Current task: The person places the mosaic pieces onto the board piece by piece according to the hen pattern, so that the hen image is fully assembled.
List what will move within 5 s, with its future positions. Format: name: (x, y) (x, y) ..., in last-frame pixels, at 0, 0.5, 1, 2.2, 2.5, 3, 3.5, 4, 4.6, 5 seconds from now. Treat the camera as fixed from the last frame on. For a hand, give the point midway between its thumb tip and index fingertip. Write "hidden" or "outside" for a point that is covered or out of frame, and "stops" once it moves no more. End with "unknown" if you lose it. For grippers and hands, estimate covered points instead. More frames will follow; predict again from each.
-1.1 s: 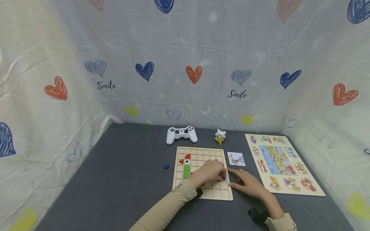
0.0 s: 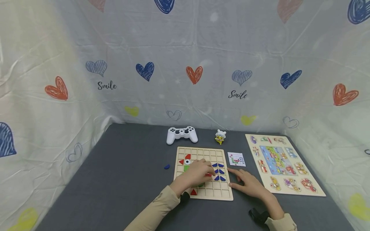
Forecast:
blue petal-shaped mosaic piece: (167, 167) (167, 167) hidden (169, 168) (175, 169) (186, 175) (199, 178) (213, 182) (222, 186) (224, 187)
left hand: (213, 178) (194, 173) (176, 168) (168, 169) (174, 170) (186, 177) (199, 180) (213, 183) (222, 186) (222, 186)

